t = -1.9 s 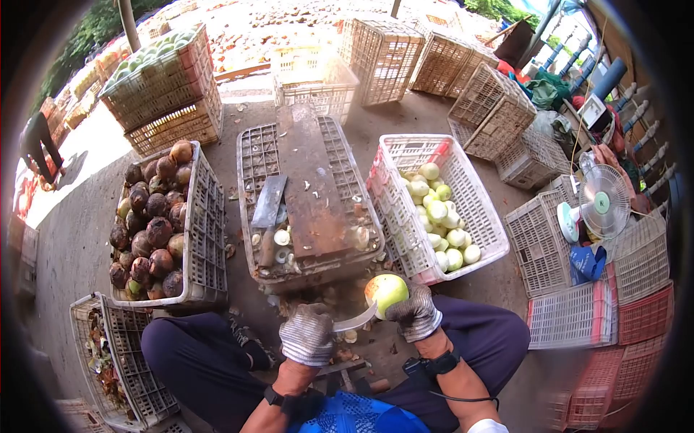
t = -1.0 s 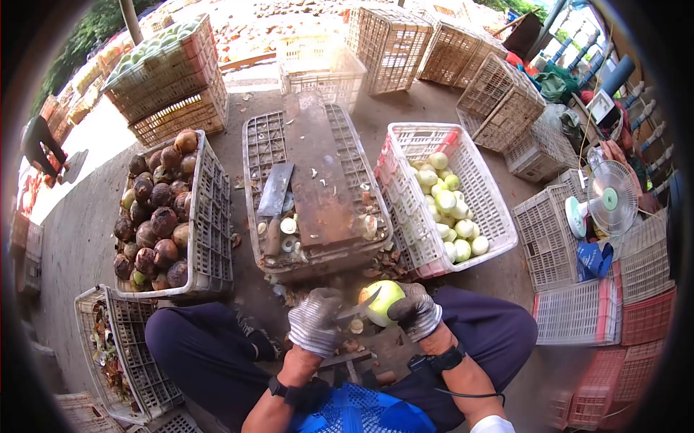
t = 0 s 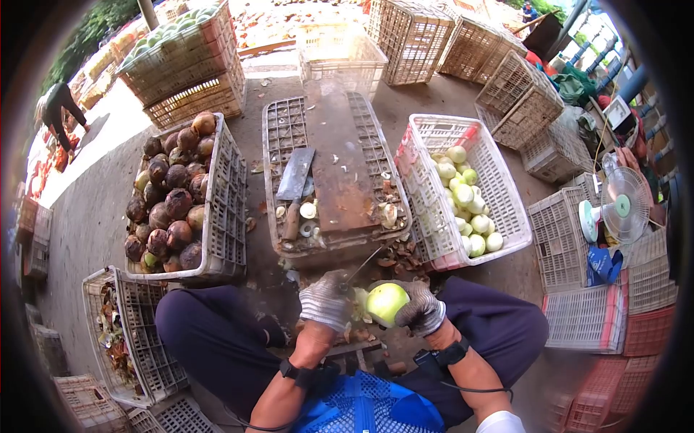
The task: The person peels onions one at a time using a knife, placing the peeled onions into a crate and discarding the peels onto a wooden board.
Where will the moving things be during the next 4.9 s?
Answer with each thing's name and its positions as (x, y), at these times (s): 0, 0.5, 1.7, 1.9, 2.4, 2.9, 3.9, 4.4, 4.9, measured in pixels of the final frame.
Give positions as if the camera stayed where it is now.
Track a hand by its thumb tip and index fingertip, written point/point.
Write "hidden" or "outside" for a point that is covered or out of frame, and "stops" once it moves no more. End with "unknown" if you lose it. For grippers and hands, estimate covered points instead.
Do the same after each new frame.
pale green peeled onion: (387, 303) (406, 291) (401, 302) (390, 308) (376, 317) (391, 301) (388, 306) (374, 312) (370, 312)
curved peeling knife: (357, 272) (371, 299) (347, 282) (372, 304) (348, 274) (367, 312) (349, 284) (359, 296) (344, 279)
left hand: (348, 289)/(347, 277) (355, 304)/(359, 286) (352, 301)/(348, 281) (374, 309)/(376, 282) (341, 289)/(341, 275) (344, 312)/(353, 297) (361, 304)/(356, 287) (368, 304)/(366, 289) (354, 294)/(353, 285)
right hand: (396, 324)/(377, 292) (405, 299)/(404, 277) (408, 326)/(384, 289) (390, 333)/(375, 302) (376, 340)/(362, 302) (391, 334)/(379, 277) (388, 340)/(374, 280) (367, 330)/(365, 284) (366, 333)/(363, 289)

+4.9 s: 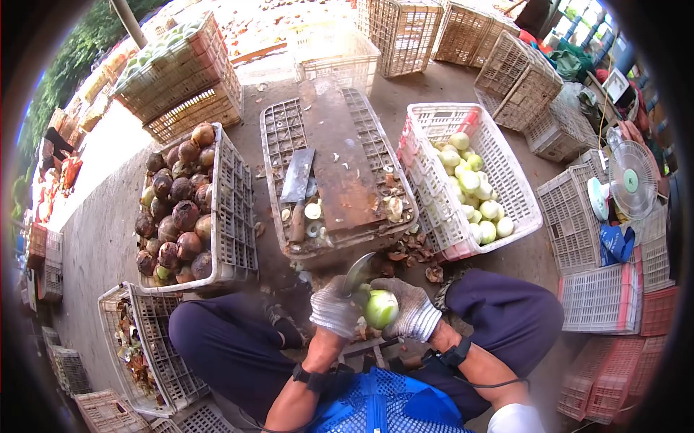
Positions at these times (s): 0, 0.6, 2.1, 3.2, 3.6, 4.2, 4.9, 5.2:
pale green peeled onion: (380, 309) (395, 292) (408, 305) (386, 318) (398, 298) (391, 302) (471, 217) (472, 191)
curved peeling knife: (351, 277) (355, 278) (368, 276) (314, 261) (337, 262) (337, 261) (347, 260) (314, 253)
left hand: (362, 291)/(360, 283) (374, 297)/(367, 275) (373, 300)/(371, 275) (339, 279)/(335, 265) (354, 290)/(345, 275) (349, 287)/(349, 269) (358, 291)/(347, 278) (334, 292)/(325, 274)
right hand: (376, 330)/(371, 286) (398, 325)/(392, 269) (413, 308)/(395, 277) (384, 344)/(373, 272) (383, 328)/(390, 254) (397, 328)/(382, 269) (503, 214)/(469, 205) (497, 205)/(475, 200)

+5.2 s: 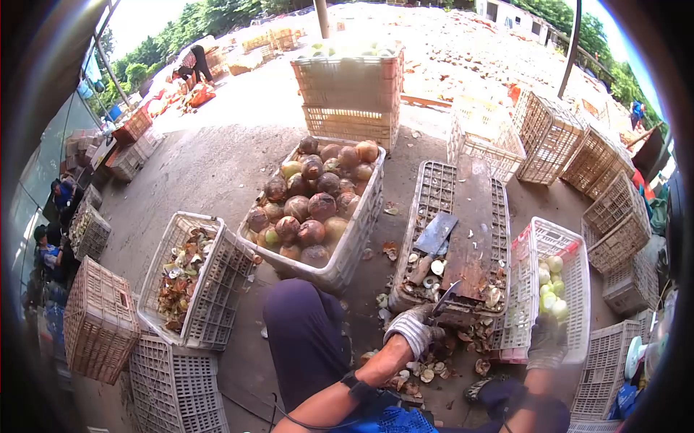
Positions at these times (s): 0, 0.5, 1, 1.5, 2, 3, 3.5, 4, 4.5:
large reddish-brown onion: (322, 206) (322, 206) (322, 206) (322, 206) (321, 207) (346, 197) (494, 341) (480, 348) (466, 334)
curved peeling knife: (441, 300) (257, 197) (299, 180) (294, 186) (299, 174) (311, 155) (508, 328) (477, 315) (453, 289)
left hand: (441, 335)/(438, 318) (271, 233)/(267, 223) (301, 210)/(295, 199) (288, 214)/(282, 206) (323, 202)/(315, 197) (326, 187)/(333, 179) (497, 352)/(496, 338) (467, 341)/(466, 336) (445, 312)/(451, 313)
right hand: (566, 325)/(553, 315) (518, 318)/(514, 321) (461, 333)/(461, 325) (448, 330)/(445, 324) (433, 338)/(428, 334) (452, 325)/(453, 307) (517, 338)/(493, 327) (494, 344)/(487, 338) (468, 338)/(464, 322)

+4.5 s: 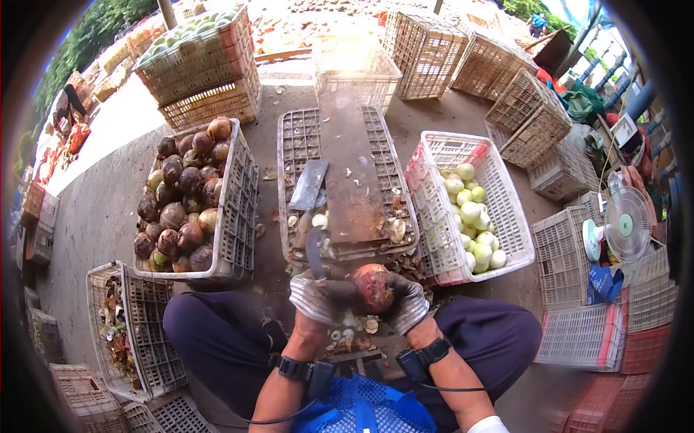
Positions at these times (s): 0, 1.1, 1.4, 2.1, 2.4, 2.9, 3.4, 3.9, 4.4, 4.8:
large reddish-brown onion: (371, 288) (373, 217) (377, 214) (380, 212) (377, 214) (381, 212) (385, 230) (374, 228) (381, 229) (380, 225)
curved peeling knife: (314, 254) (337, 210) (329, 217) (316, 219) stops
cleaver with wooden handle: (308, 193) (308, 193) (308, 193) (297, 215) (314, 211) (331, 195) (321, 208) (347, 235) (364, 239) (369, 220)
left hand: (329, 276)/(340, 274) (336, 221)/(334, 209) (327, 225)/(302, 217) (304, 226)/(299, 233) (329, 238)/(325, 232) (335, 234)/(326, 233) (333, 243)/(331, 240) (354, 285)/(347, 260) (360, 298)/(349, 281) (367, 274)/(364, 269)
right hand: (371, 293)/(363, 276) (368, 228)/(381, 204) (371, 226)/(383, 200) (376, 217)/(385, 198) (375, 217)/(389, 201) (379, 211)/(391, 202) (383, 232)/(393, 222) (370, 239)/(380, 211) (373, 234)/(381, 216) (376, 227)/(383, 214)

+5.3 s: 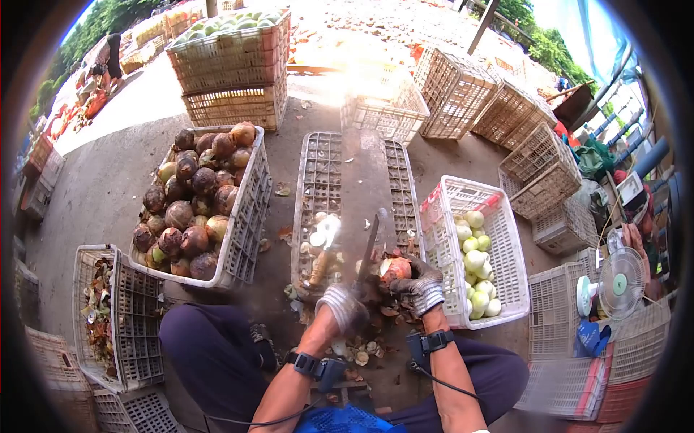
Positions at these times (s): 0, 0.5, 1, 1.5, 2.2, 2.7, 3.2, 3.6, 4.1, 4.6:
large reddish-brown onion: (396, 273) (395, 268) (393, 268) (391, 270) (399, 272) (398, 271) (397, 275) (394, 272) (408, 275) (427, 277)
cleaver with wooden handle: (368, 254) (389, 280) (388, 265) (383, 256) (393, 269) (393, 269) (371, 258) (368, 261) (365, 259) (351, 230)
left hand: (364, 311)/(362, 303) (366, 333)/(364, 319) (375, 316)/(373, 309) (377, 298)/(373, 297) (373, 320)/(370, 311) (377, 318)/(374, 313) (369, 300)/(368, 297) (364, 320)/(359, 309) (364, 306)/(360, 301) (344, 274)/(331, 257)
right hand: (395, 282)/(402, 260) (395, 275)/(405, 263) (393, 271)/(402, 257) (388, 278)/(398, 256) (400, 282)/(407, 263) (400, 279)/(406, 260) (399, 289)/(409, 263) (385, 287)/(396, 257) (398, 286)/(412, 267) (446, 272)/(433, 260)

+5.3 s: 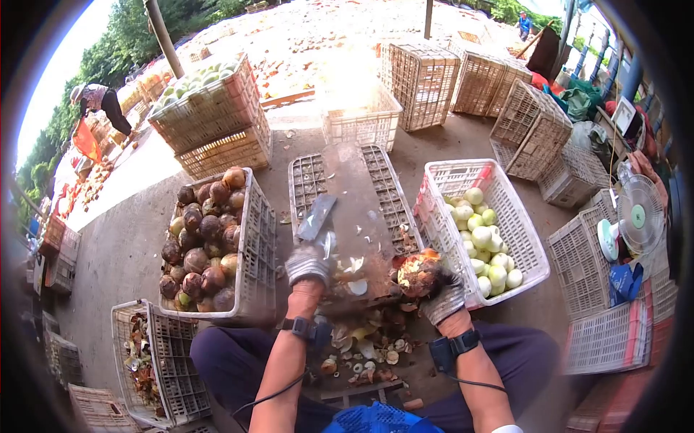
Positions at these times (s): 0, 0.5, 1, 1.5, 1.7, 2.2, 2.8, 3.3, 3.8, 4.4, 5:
large reddish-brown onion: (419, 275) (431, 275) (437, 276) (430, 273) (430, 274) (440, 270) (442, 292) (446, 301) (440, 316) (441, 320) (438, 323)
curved peeling knife: (329, 249) (337, 255) (363, 279) (408, 304) (408, 304) (410, 297) (407, 309) (410, 319) (405, 330) (401, 321) (408, 324)
left hand: (326, 260)/(317, 252) (345, 268)/(338, 256) (366, 308)/(360, 299) (407, 336)/(394, 328) (403, 334)/(393, 327) (401, 318)/(395, 313) (392, 324)/(385, 314) (393, 333)/(384, 324) (386, 332)/(390, 317) (381, 324)/(377, 310) (389, 356)/(388, 349)
right hand: (438, 267)/(421, 259) (439, 275)/(433, 264) (444, 275)/(431, 259) (419, 282)/(420, 280) (428, 278)/(425, 277) (431, 277)/(430, 276) (432, 297)/(429, 283) (434, 307)/(434, 300) (447, 318)/(441, 297) (428, 329)/(432, 305) (433, 327)/(426, 308)

